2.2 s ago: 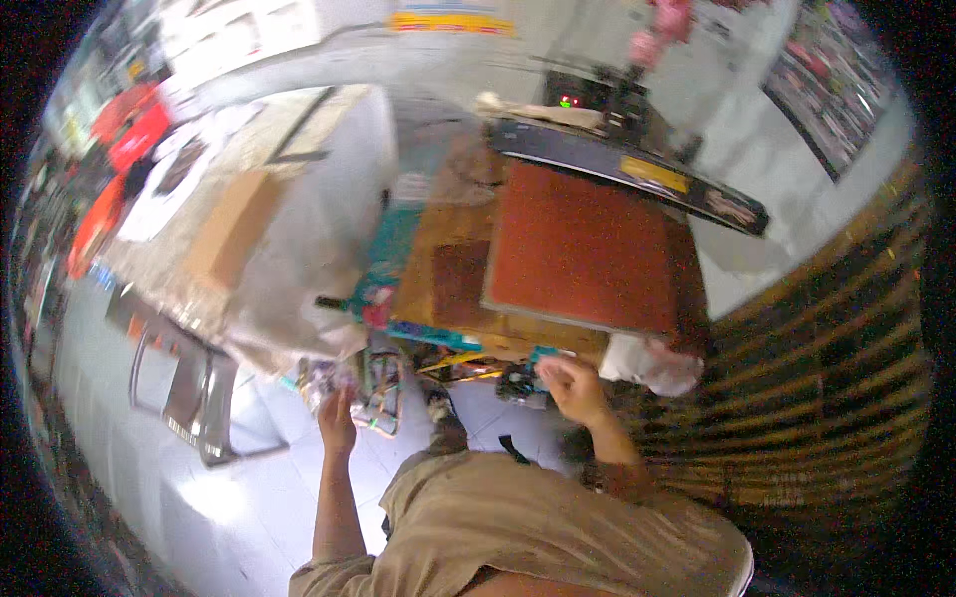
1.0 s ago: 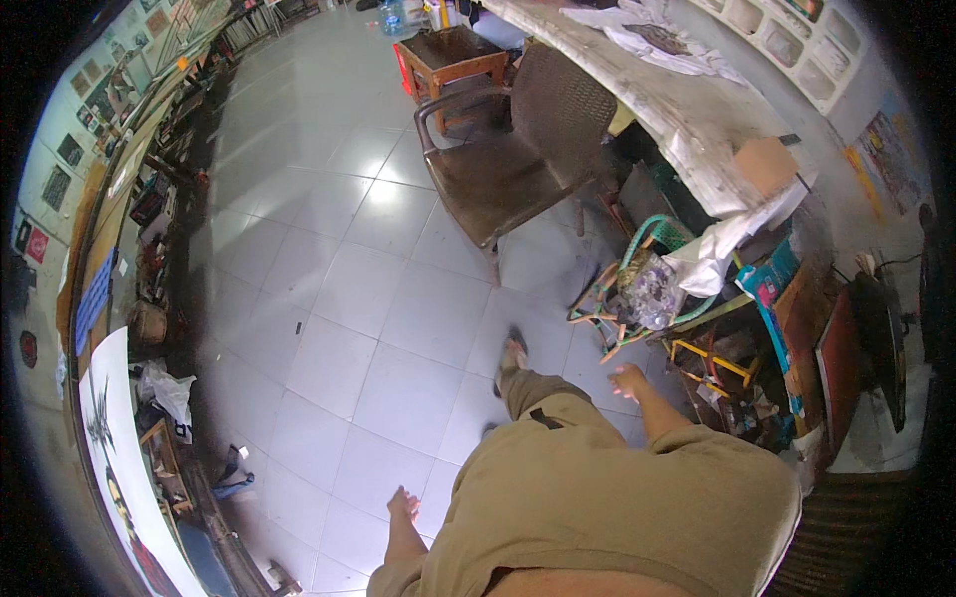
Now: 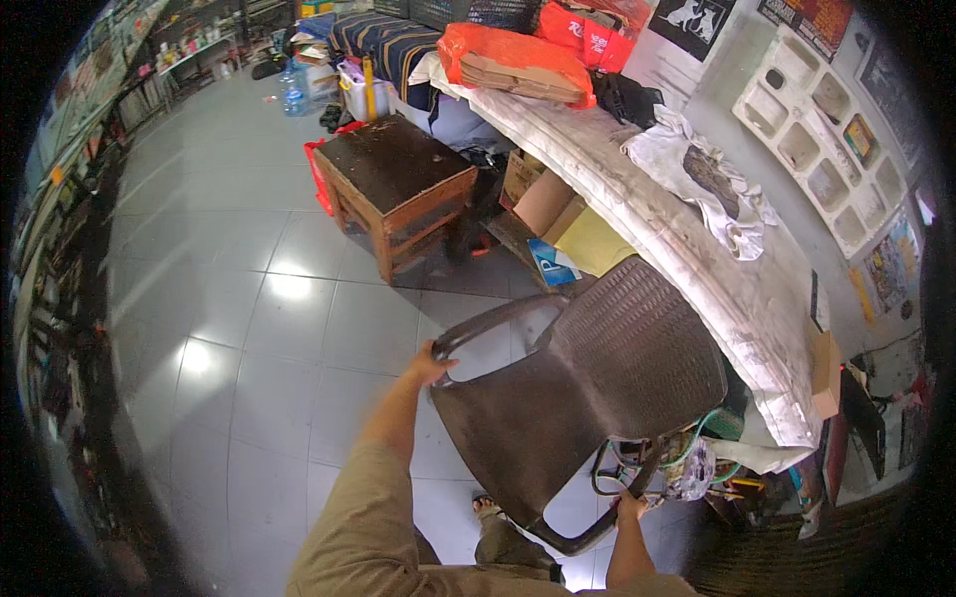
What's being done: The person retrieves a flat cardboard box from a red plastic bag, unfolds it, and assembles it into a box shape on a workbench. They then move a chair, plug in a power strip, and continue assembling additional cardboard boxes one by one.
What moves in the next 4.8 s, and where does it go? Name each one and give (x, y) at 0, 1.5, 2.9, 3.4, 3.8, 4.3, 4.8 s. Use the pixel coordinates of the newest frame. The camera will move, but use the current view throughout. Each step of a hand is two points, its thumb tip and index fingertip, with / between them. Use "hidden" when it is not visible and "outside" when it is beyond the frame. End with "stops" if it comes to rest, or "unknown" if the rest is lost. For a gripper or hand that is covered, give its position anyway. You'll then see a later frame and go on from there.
brown plastic armchair: (565, 388) (275, 263) (274, 232) stops
left hand: (453, 360)/(429, 339) (220, 403)/(221, 407) unknown
right hand: (625, 490)/(630, 492) (385, 259)/(389, 258) unknown

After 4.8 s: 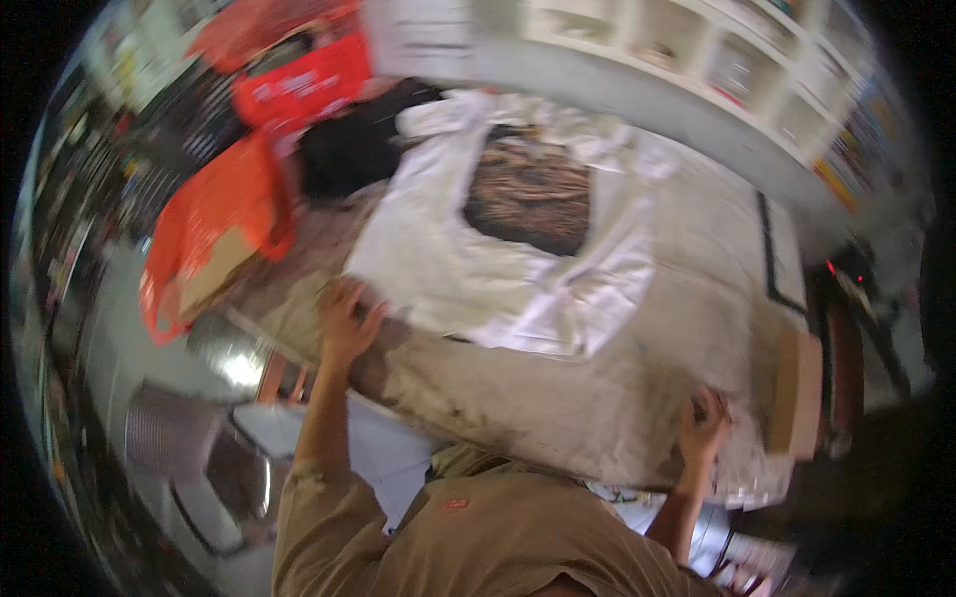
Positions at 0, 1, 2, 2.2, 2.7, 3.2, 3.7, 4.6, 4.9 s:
brown folding cardboard box: hidden (217, 263) (211, 266) (210, 268) (210, 275) (190, 316) (212, 369) (535, 390) (660, 352)
left hand: (380, 307)/(362, 286) (206, 295)/(205, 284) (196, 300)/(197, 286) (192, 302)/(192, 289) (198, 323)/(201, 316) (193, 385)/(197, 376) (210, 459)/(199, 457) (318, 362)/(342, 344) (480, 255)/(502, 254)
right hand: (703, 401)/(707, 394) (427, 334)/(423, 308) (414, 335)/(411, 325) (414, 335)/(411, 326) (403, 317)/(404, 308) (381, 316)/(379, 308) (358, 330)/(373, 292) (558, 530)/(583, 438) (692, 499)/(673, 416)

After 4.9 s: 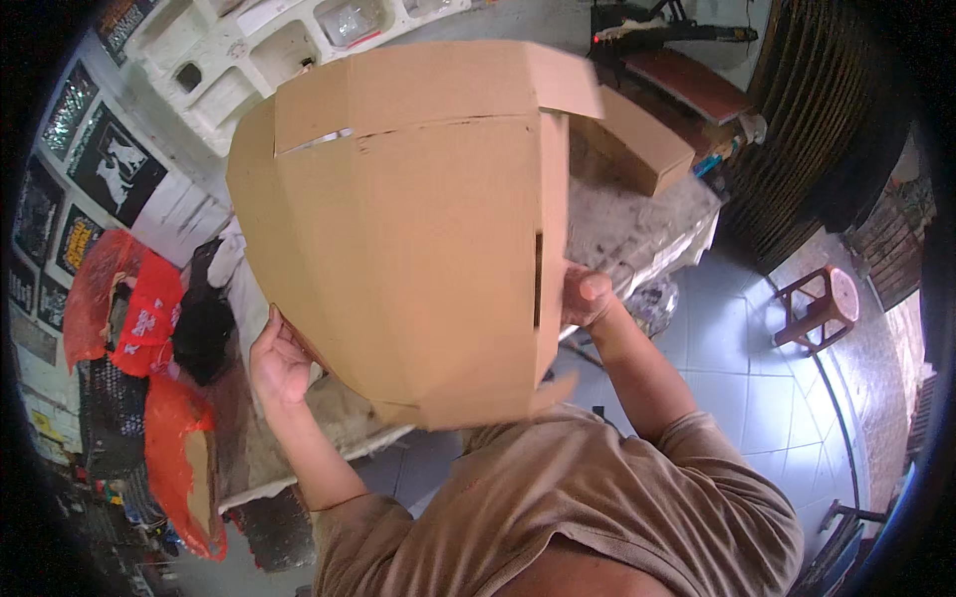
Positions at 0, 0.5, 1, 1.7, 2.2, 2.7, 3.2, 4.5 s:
brown folding cardboard box: (418, 239) (415, 111) (437, 217) (462, 248) (463, 244) (456, 242) (451, 239) (440, 225)
left hand: (272, 310)/(286, 296) (275, 197)/(280, 196) (371, 318)/(352, 284) (423, 300)/(415, 298) (418, 306)/(418, 295) (428, 352)/(423, 290) (439, 367)/(425, 289) (446, 305)/(441, 295)
right hand: (583, 293)/(503, 260) (542, 120)/(539, 117) (519, 265)/(490, 260) (574, 265)/(551, 237) (596, 219)/(580, 202) (542, 241)/(536, 222) (544, 244)/(533, 230) (523, 257)/(513, 248)

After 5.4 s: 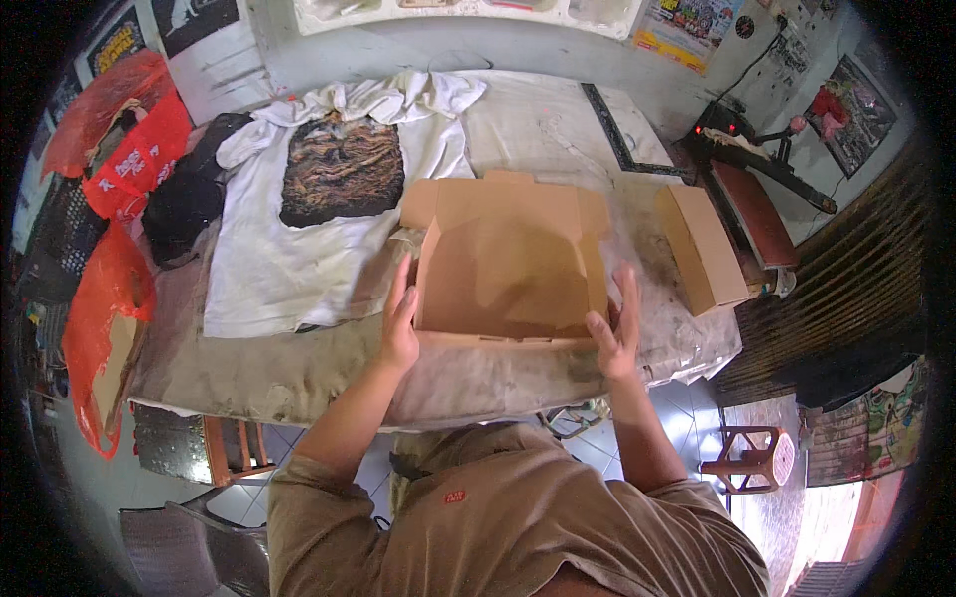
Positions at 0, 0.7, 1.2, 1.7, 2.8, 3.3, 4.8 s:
brown folding cardboard box: (505, 261) (508, 304) (507, 309) (508, 303) (467, 215) (469, 230) (473, 206)
left hand: (415, 294)/(407, 253) (428, 269)/(432, 285) (428, 273)/(418, 281) (429, 281)/(420, 293) (380, 214)/(391, 217) (342, 214)/(371, 199) (386, 213)/(379, 183)
right hand: (587, 316)/(625, 269) (586, 293)/(582, 290) (583, 294)/(582, 294) (589, 304)/(589, 302) (549, 204)/(536, 195) (591, 191)/(551, 183) (562, 192)/(561, 172)

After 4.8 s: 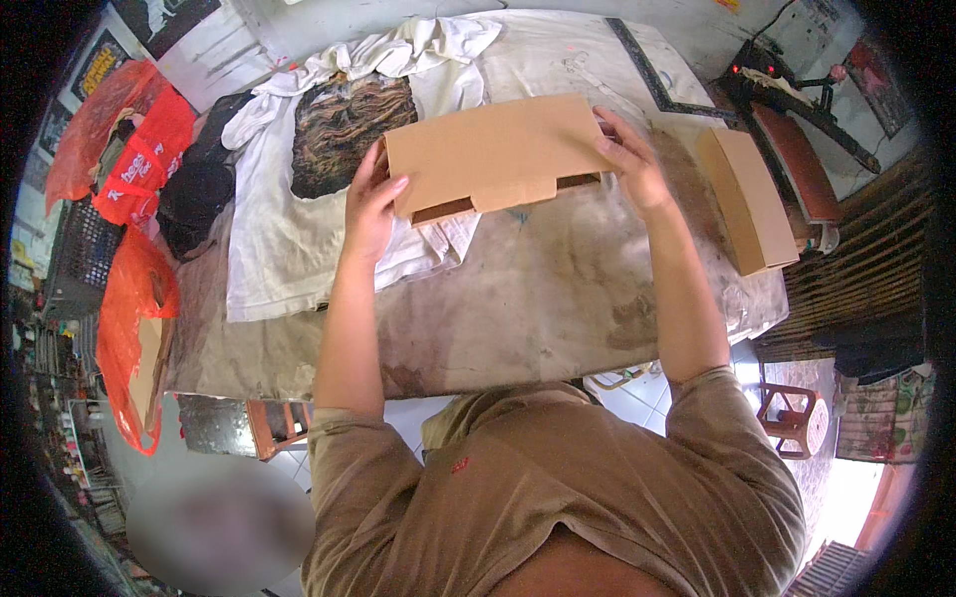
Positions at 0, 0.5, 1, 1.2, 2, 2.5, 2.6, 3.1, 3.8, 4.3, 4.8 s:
brown folding cardboard box: (496, 157) (485, 149) (484, 150) (484, 150) (485, 150) (485, 147) (484, 147) (484, 148) (558, 114) (759, 185) (761, 182)
left hand: (399, 173)/(390, 141) (454, 188)/(429, 157) (462, 192)/(429, 171) (469, 194)/(431, 172) (470, 188)/(459, 167) (472, 191)/(469, 174) (476, 193)/(470, 175) (477, 193)/(469, 181) (454, 137)/(402, 90) (715, 120)/(709, 97) (575, 247)/(568, 202)
right hand: (596, 136)/(593, 114) (550, 164)/(565, 131) (527, 181)/(545, 147) (528, 181)/(545, 149) (527, 180)/(530, 160) (529, 178)/(530, 165) (528, 180)/(531, 170) (529, 184)/(528, 174) (595, 186)/(629, 125) (755, 260)/(802, 252) (712, 312)/(723, 300)

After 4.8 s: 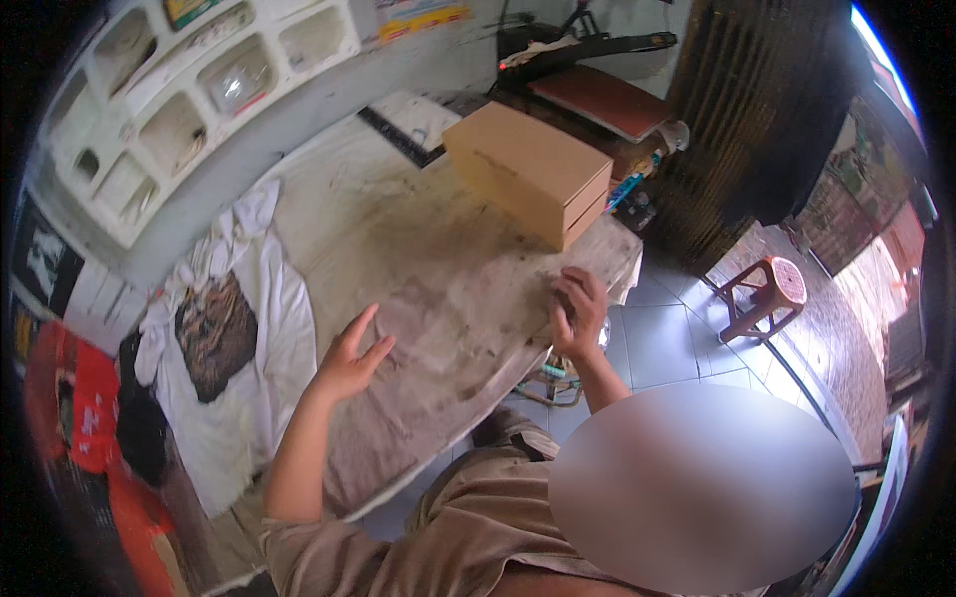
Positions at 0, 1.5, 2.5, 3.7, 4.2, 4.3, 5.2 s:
brown folding cardboard box: hidden outside (170, 587) (175, 596) outside outside outside
left hand: (390, 341)/(373, 306) outside (207, 589)/(190, 585) outside outside outside outside
right hand: (557, 304)/(560, 286) (444, 566)/(420, 560) (254, 519)/(246, 510) (247, 534)/(238, 525) (253, 527)/(243, 519) (253, 522)/(245, 515) outside/(248, 575)

